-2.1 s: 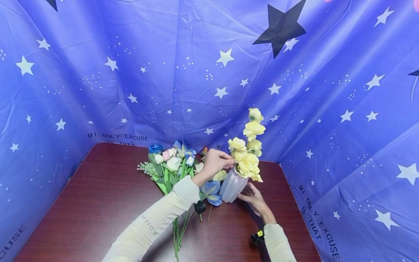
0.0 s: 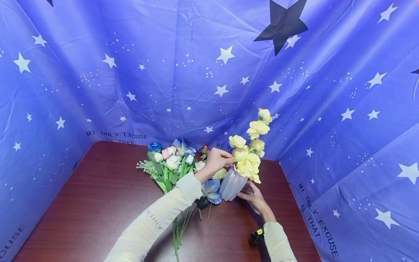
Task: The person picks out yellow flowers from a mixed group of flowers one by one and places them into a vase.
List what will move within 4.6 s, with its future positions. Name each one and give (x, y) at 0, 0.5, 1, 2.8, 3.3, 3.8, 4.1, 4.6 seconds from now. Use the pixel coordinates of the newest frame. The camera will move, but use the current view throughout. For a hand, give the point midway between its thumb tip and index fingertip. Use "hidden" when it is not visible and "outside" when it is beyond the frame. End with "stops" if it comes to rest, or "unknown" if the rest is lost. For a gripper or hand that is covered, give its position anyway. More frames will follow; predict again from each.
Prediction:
left hand: (240, 160) (238, 161) (231, 167) (213, 208) (213, 205) (216, 202) stops

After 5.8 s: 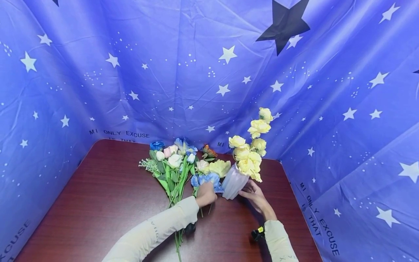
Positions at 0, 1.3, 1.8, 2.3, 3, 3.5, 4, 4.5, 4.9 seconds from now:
large yellow iris: (219, 170) (222, 157) (221, 152) (216, 148) (212, 142) (208, 139) (208, 136) (215, 130) (221, 132)
left hand: (218, 197) (217, 188) (216, 180) (216, 174) (216, 168) (217, 165) (222, 161) (233, 156) (238, 155)

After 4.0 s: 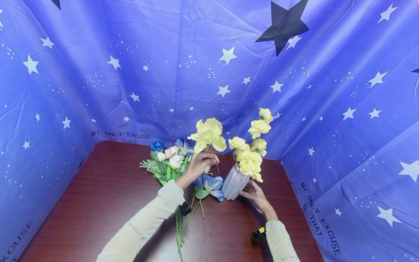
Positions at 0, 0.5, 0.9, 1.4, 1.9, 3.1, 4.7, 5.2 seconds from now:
large yellow iris: (209, 137) (215, 131) (222, 133) (228, 135) (236, 137) (240, 137) (234, 145) (240, 144)
left hand: (223, 161) (233, 157) (239, 156) (243, 158) (239, 160) (247, 155) (244, 159) (243, 154)

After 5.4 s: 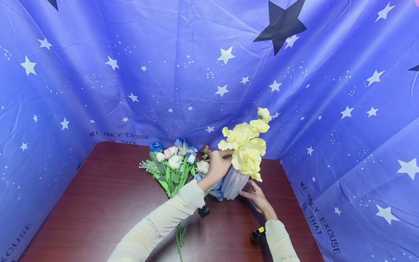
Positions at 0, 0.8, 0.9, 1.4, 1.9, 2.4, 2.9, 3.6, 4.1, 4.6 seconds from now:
large yellow iris: (242, 144) (246, 152) (246, 152) (244, 155) (244, 155) (245, 154) (245, 157) (245, 158) (245, 160) (244, 161)
left hand: (242, 154) (245, 159) (245, 160) (243, 164) (243, 164) (245, 159) (244, 162) stops

